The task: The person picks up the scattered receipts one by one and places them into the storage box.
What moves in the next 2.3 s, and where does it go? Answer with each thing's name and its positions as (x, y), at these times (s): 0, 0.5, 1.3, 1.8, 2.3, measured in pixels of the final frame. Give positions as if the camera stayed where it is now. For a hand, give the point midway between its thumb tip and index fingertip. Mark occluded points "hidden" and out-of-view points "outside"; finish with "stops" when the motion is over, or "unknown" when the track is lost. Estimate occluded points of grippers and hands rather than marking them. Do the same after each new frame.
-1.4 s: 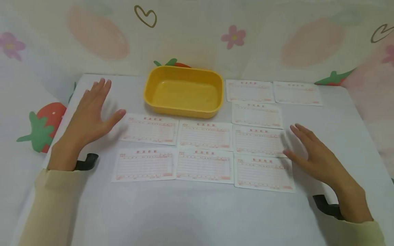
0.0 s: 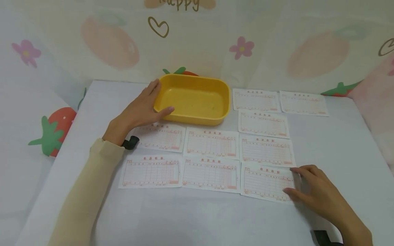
white receipt with red print: (270, 183) (270, 183) (271, 182) (271, 179) (280, 170)
right hand: (279, 177) (279, 178) (282, 178) (286, 175) (296, 165)

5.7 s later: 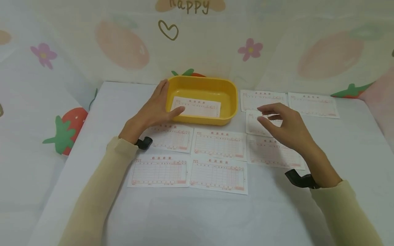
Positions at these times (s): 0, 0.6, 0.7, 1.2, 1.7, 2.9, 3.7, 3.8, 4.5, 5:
white receipt with red print: (274, 152) (274, 152) (274, 152) (274, 152) (274, 152) (275, 151) (275, 151) (275, 151) (278, 132) (260, 114)
right hand: (252, 116) (275, 141) (276, 142) (278, 149) (279, 152) (283, 150) (286, 150) (287, 149) (294, 133) (276, 118)

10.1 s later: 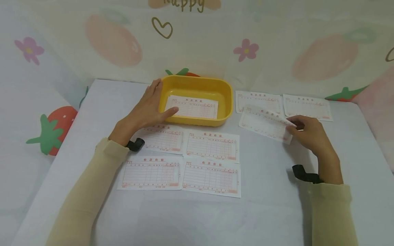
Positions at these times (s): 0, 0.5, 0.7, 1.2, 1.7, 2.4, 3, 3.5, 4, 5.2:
white receipt with red print: (266, 124) (266, 117) (268, 116) (269, 112) (276, 104) (233, 98) (207, 102) (191, 104) (192, 109) (192, 109)
right hand: (279, 124) (279, 122) (280, 121) (284, 116) (292, 109) (251, 100) (224, 97) (205, 96) (225, 94) (256, 97)

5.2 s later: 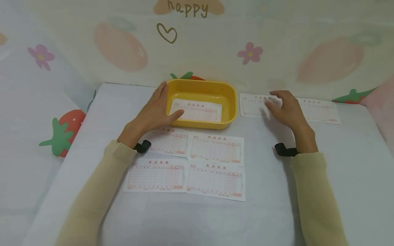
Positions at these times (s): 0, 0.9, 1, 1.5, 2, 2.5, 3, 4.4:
white receipt with red print: (260, 106) (260, 106) (260, 106) (262, 108) (264, 108) (267, 108) (273, 107) (239, 105)
right hand: (261, 100) (265, 106) (265, 105) (267, 104) (271, 105) (274, 104) (281, 102) (250, 97)

